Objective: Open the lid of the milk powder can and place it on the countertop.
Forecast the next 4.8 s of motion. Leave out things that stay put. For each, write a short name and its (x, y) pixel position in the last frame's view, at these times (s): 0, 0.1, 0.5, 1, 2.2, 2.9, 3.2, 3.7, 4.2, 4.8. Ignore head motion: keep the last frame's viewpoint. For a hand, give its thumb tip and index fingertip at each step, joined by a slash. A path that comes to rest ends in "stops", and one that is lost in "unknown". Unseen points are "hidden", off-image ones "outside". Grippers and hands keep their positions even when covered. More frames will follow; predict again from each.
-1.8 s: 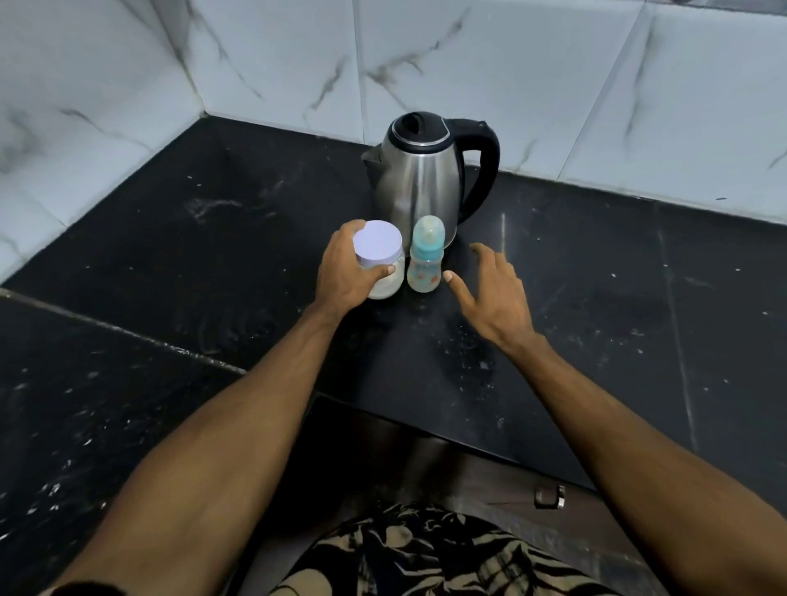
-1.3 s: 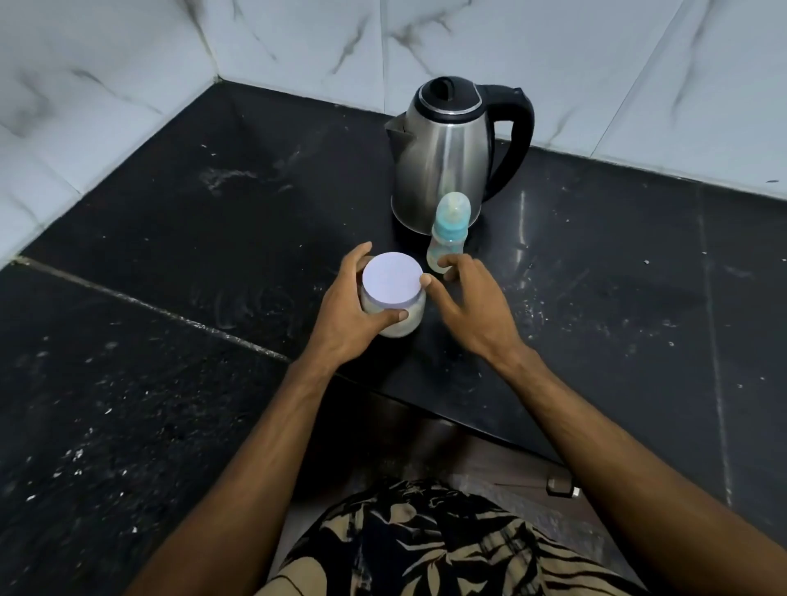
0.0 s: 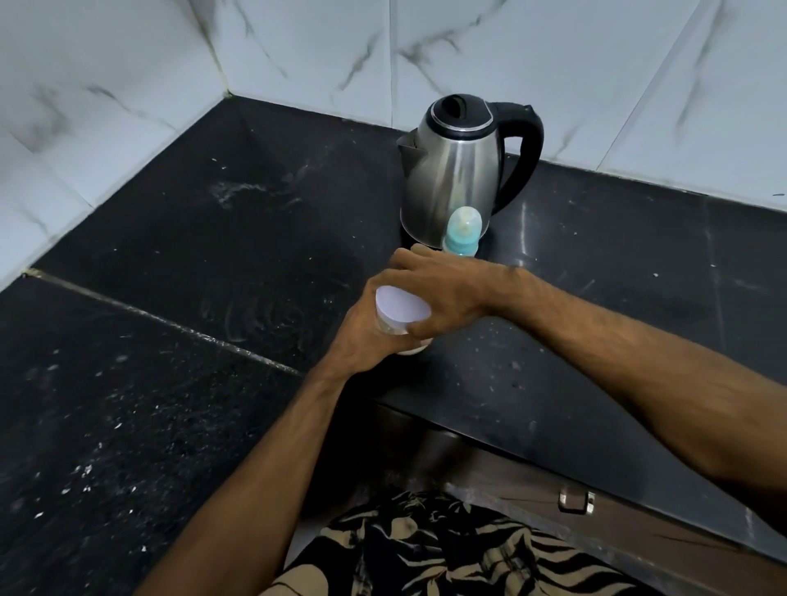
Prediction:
right hand: (400, 329)/(370, 277) (402, 335)/(372, 268) (393, 340)/(378, 271) (384, 323)/(394, 250) (383, 323)/(385, 265) (383, 322)/(389, 261) (376, 316)/(388, 250) (388, 325)/(377, 260) (382, 327)/(378, 255) (387, 328)/(373, 261)

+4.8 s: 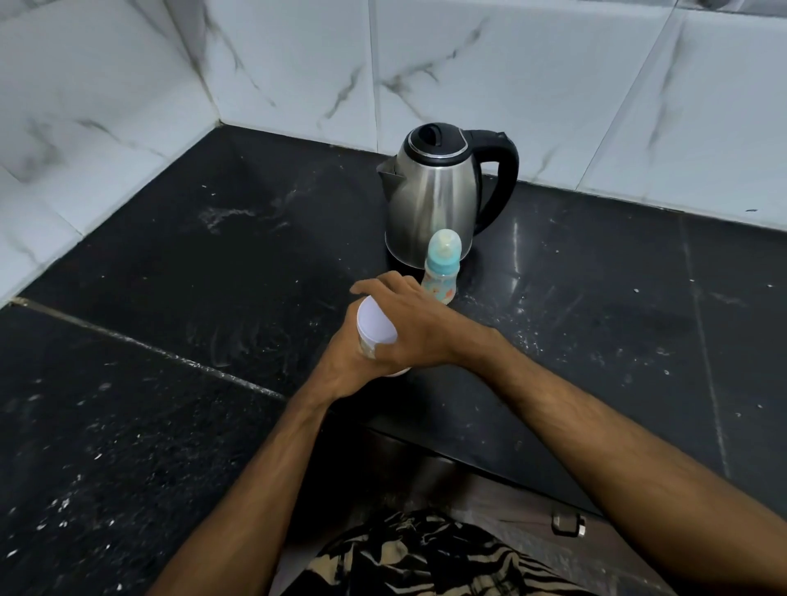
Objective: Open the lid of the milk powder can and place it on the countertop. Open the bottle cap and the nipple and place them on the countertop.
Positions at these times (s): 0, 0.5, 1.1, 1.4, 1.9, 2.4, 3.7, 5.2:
clear milk powder jar: (381, 354) (383, 354) (379, 353) (382, 353) (391, 339) (391, 337) (399, 337) (399, 337)
lavender jar lid: (382, 320) (383, 317) (383, 321) (383, 320) (426, 285) (463, 372) (459, 393) (459, 393)
patterned baby bottle: (439, 285) (439, 285) (439, 285) (439, 285) (439, 285) (439, 285) (448, 286) (509, 330)
clear bottle cap: (444, 245) (444, 245) (444, 245) (444, 245) (444, 245) (444, 245) (449, 243) (521, 289)
bottle nipple with teal ring: (443, 262) (443, 262) (443, 262) (443, 262) (443, 262) (443, 262) (446, 257) (510, 303)
left hand: (406, 364)/(373, 300) (418, 361)/(376, 300) (403, 353)/(372, 306) (417, 365)/(378, 297) (411, 367)/(386, 303) (411, 366)/(382, 304) (460, 266)/(434, 225) (529, 330)/(512, 291)
right hand: (368, 351)/(354, 284) (359, 346)/(363, 273) (368, 353)/(360, 286) (365, 346)/(370, 281) (407, 302)/(430, 256) (451, 400)/(475, 363) (495, 320)/(504, 300) (502, 306)/(517, 268)

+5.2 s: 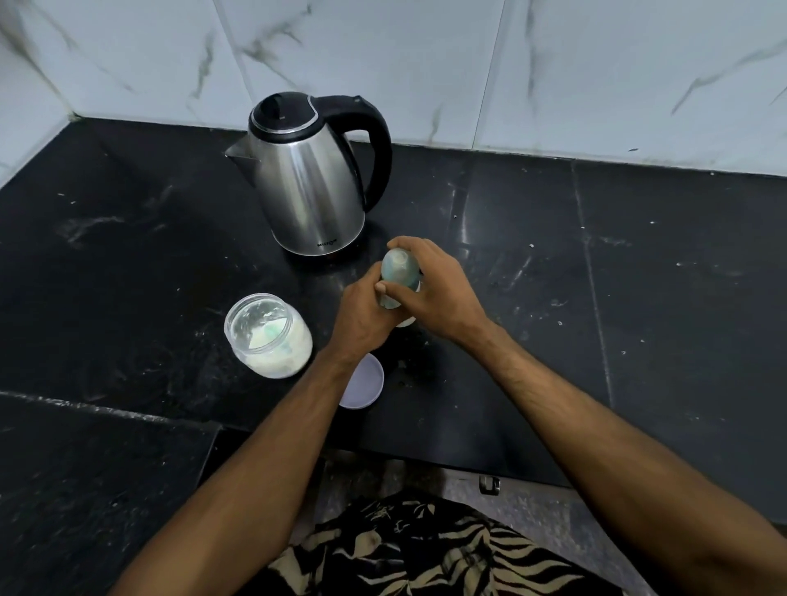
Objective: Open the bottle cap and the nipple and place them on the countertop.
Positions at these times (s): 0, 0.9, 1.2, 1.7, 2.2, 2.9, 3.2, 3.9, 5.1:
clear bottle cap: (398, 265) (522, 262) stops
right hand: (378, 287)/(391, 244) (502, 270)/(523, 245) (496, 267)/(540, 233) (375, 293)/(395, 246) (392, 301)/(387, 245) (381, 299)/(399, 236) (391, 296)/(399, 231) (384, 289)/(408, 233) (387, 293)/(406, 240)

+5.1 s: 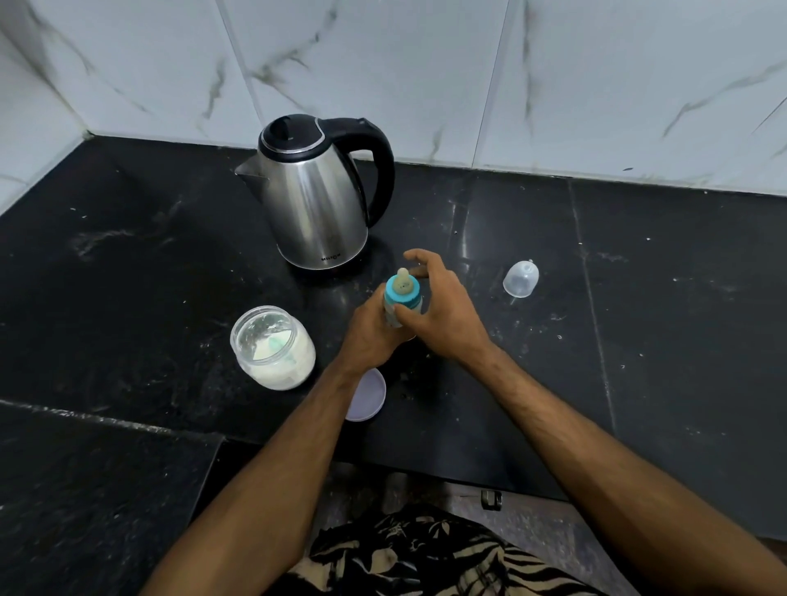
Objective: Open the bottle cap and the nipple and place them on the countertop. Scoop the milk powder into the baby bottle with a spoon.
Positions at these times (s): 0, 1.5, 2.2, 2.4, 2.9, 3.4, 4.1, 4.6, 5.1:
bottle nipple with teal ring: (402, 288) (403, 289) (437, 275) (477, 284) (518, 311) (519, 334) stops
left hand: (422, 325)/(408, 284) (425, 318)/(413, 281) (420, 325)/(409, 290) (419, 327)/(407, 294) (420, 327)/(405, 291) (419, 328)/(404, 292) (394, 355)/(353, 302) (318, 395)/(309, 378) (288, 376)/(236, 334)
right hand: (390, 305)/(408, 254) (386, 306)/(407, 254) (422, 294)/(436, 244) (465, 304)/(474, 255) (514, 336)/(508, 285) (523, 333)/(524, 288) (446, 359)/(442, 349) (355, 376)/(347, 365) (314, 348)/(305, 341)

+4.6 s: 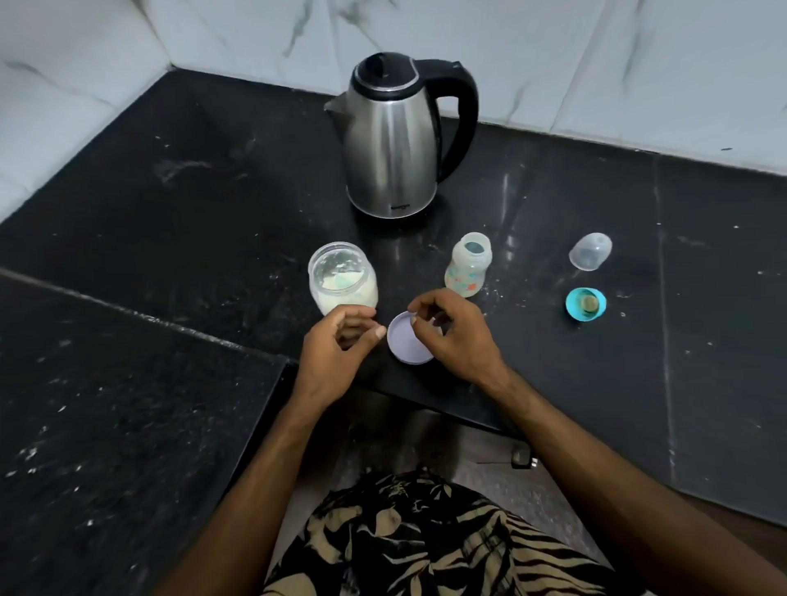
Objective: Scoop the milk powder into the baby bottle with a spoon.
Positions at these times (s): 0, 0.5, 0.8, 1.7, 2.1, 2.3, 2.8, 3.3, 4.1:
left hand: (382, 332)/(375, 316) (356, 311)/(311, 266) (366, 312)/(337, 254) (367, 315)/(336, 258) (365, 316)/(334, 259) stops
right hand: (418, 320)/(412, 308) (385, 287)/(379, 279) (350, 268)/(346, 265) (357, 289)/(337, 283) (337, 286)/(333, 276) (322, 277)/(336, 275) (336, 272)/(335, 273) (333, 288)/(338, 298) (355, 251)/(344, 260)

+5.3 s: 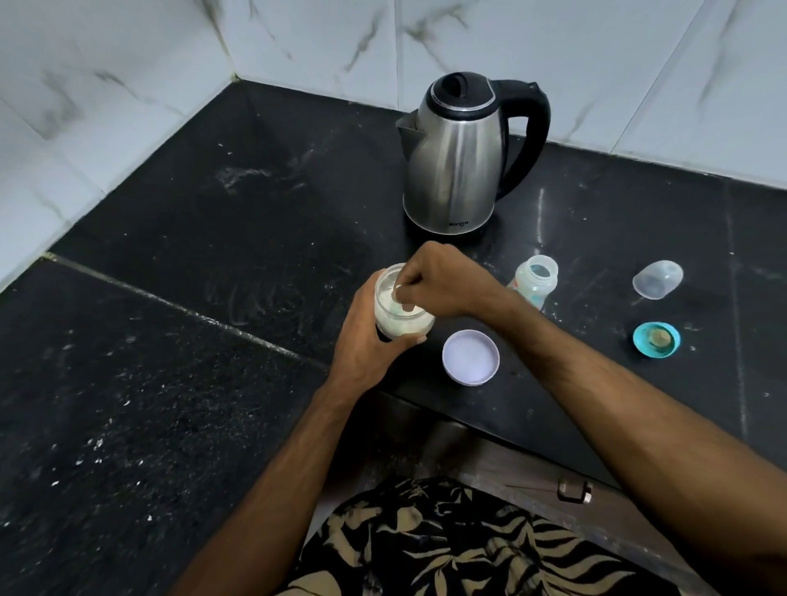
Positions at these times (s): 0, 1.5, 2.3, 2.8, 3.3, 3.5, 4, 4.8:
mint green measuring scoop: (397, 296) (402, 277) (430, 259) (483, 232) (555, 232) (568, 241) (567, 255) (543, 268)
left hand: (425, 334)/(397, 270) (424, 334)/(395, 269) (429, 332)/(394, 266) (450, 275)/(413, 214) (534, 281)/(499, 219) (544, 297)/(506, 242) (550, 300)/(525, 265) (550, 302)/(529, 265)
right hand: (406, 293)/(401, 306) (427, 253)/(418, 261) (460, 238)/(451, 248) (523, 216)/(510, 224) (602, 222)/(588, 228) (615, 232)/(599, 238) (610, 245)/(597, 251) (549, 268)/(543, 267)

